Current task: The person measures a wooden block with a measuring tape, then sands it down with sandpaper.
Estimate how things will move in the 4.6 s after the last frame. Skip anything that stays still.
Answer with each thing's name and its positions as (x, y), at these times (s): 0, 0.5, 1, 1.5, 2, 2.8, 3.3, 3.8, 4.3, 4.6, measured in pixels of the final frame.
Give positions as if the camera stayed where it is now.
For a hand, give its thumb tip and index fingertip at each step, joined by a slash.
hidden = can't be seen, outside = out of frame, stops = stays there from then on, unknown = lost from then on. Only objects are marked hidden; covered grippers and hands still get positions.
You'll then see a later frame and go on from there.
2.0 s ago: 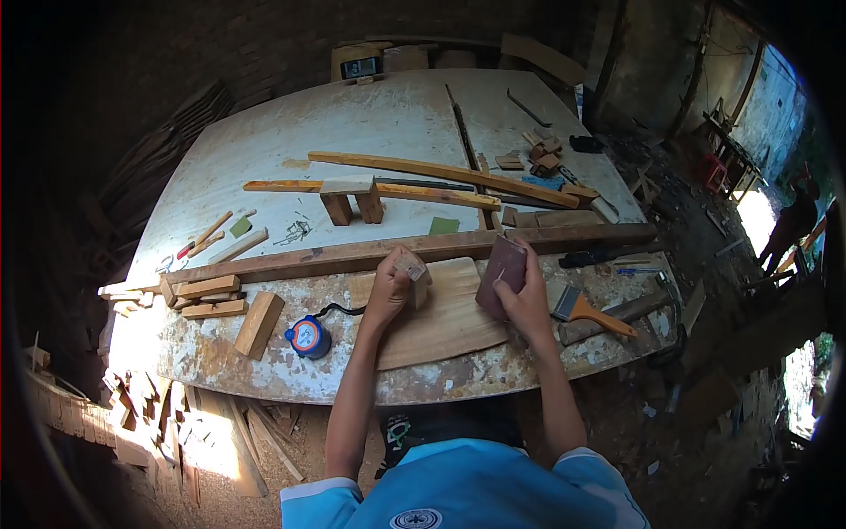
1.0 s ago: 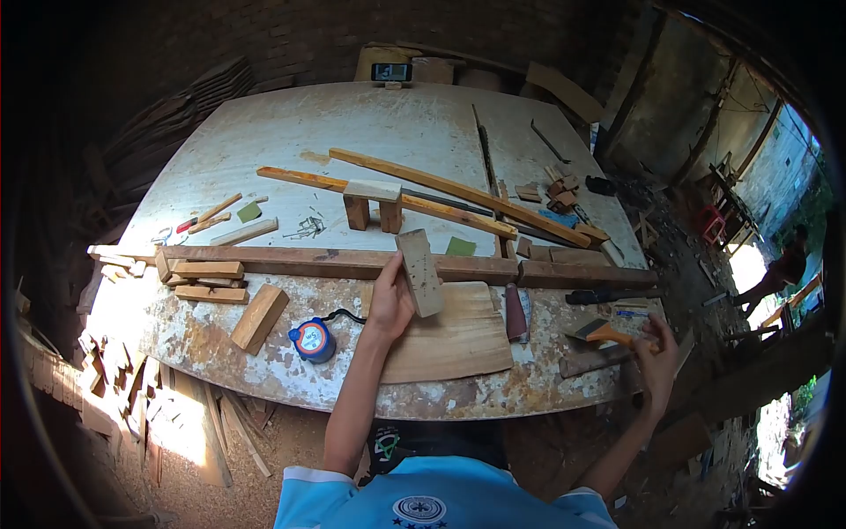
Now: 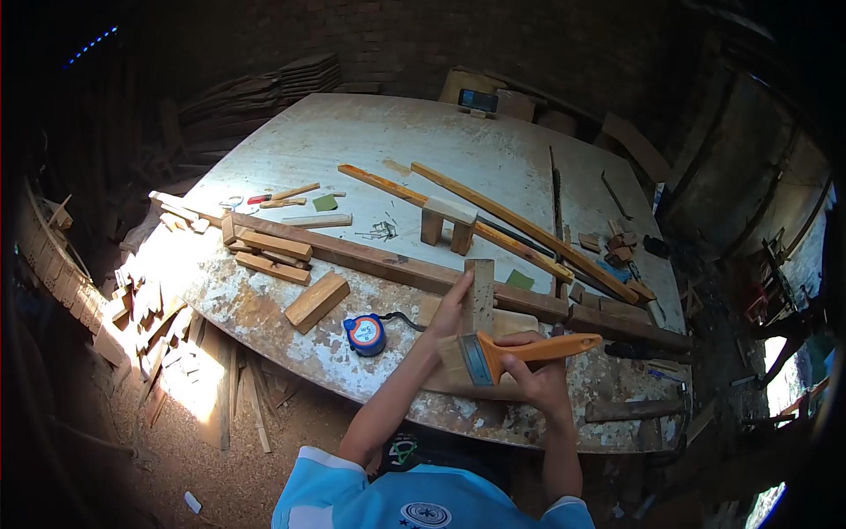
orange-handled paintbrush: (509, 354) (524, 332) (526, 329) (561, 322) (536, 342) (521, 347) (530, 336) (534, 323) (526, 342) (520, 350)
left hand: (467, 273)/(492, 277) (473, 274)/(500, 278) (460, 272)/(487, 276) (457, 271)/(485, 274) (465, 271)/(490, 272) (463, 272)/(490, 279) (456, 272)/(482, 280) (445, 271)/(478, 275) (459, 269)/(491, 276) (456, 268)/(489, 275)
right hand: (505, 353)/(506, 335) (516, 346)/(514, 323) (508, 333)/(508, 318) (530, 324)/(539, 307) (510, 347)/(513, 326) (496, 356)/(492, 339) (495, 348)/(498, 329) (491, 332)/(500, 311) (492, 329)/(498, 320) (488, 348)/(501, 334)

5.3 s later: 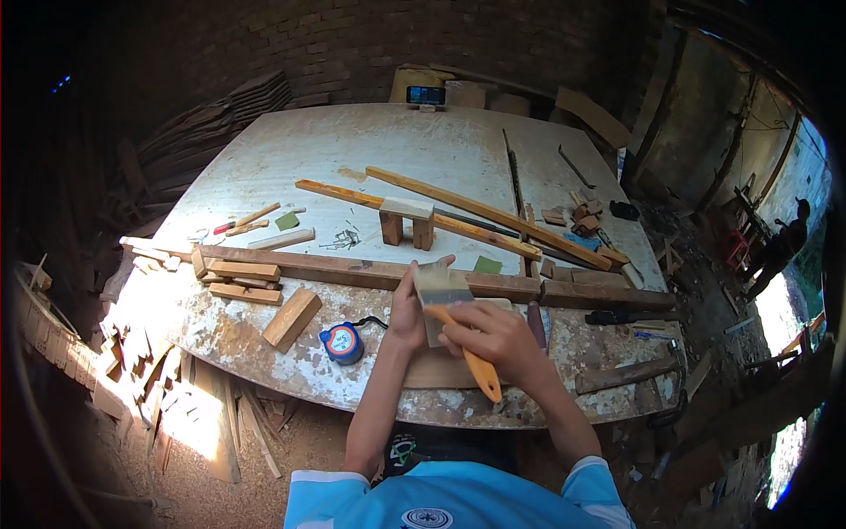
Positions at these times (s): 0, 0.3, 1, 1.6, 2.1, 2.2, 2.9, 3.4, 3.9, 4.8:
pale rectangular wooden block: (434, 307) (443, 316) (437, 306) (450, 316) (445, 313) (439, 307) (448, 312) (428, 304) (434, 299) (440, 306)
orange-handled paintbrush: (457, 328) (470, 322) (457, 374) (514, 305) (484, 340) (482, 357) (511, 314) (485, 350) (466, 377) (477, 346)
left hand: (411, 261)/(448, 257) (432, 265)/(464, 262) (423, 262)/(454, 261) (445, 269)/(469, 277) (439, 271)/(466, 275) (431, 268)/(462, 274) (427, 270)/(454, 272) (396, 264)/(432, 257) (408, 261)/(441, 257) (417, 269)/(446, 263)
right hand: (450, 352)/(456, 343) (456, 336)/(467, 324) (456, 390)/(457, 377) (500, 315)/(509, 303) (473, 365)/(479, 346) (477, 372)/(483, 360) (504, 303)/(502, 310) (465, 350)/(476, 367) (461, 399)/(467, 385) (466, 364)/(472, 352)

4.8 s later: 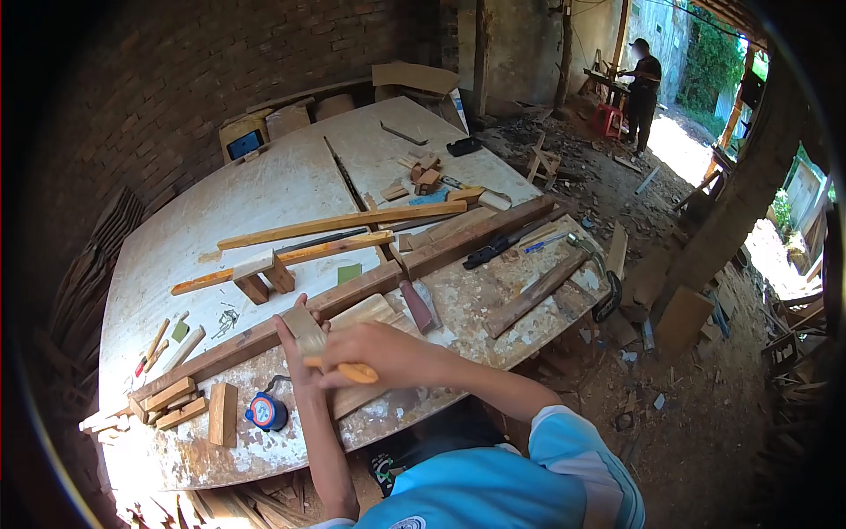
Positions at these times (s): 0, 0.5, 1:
orange-handled paintbrush: (330, 364) (325, 345) (321, 374)
right hand: (330, 385)/(331, 371) (315, 373)/(319, 352) (323, 394)/(322, 373)

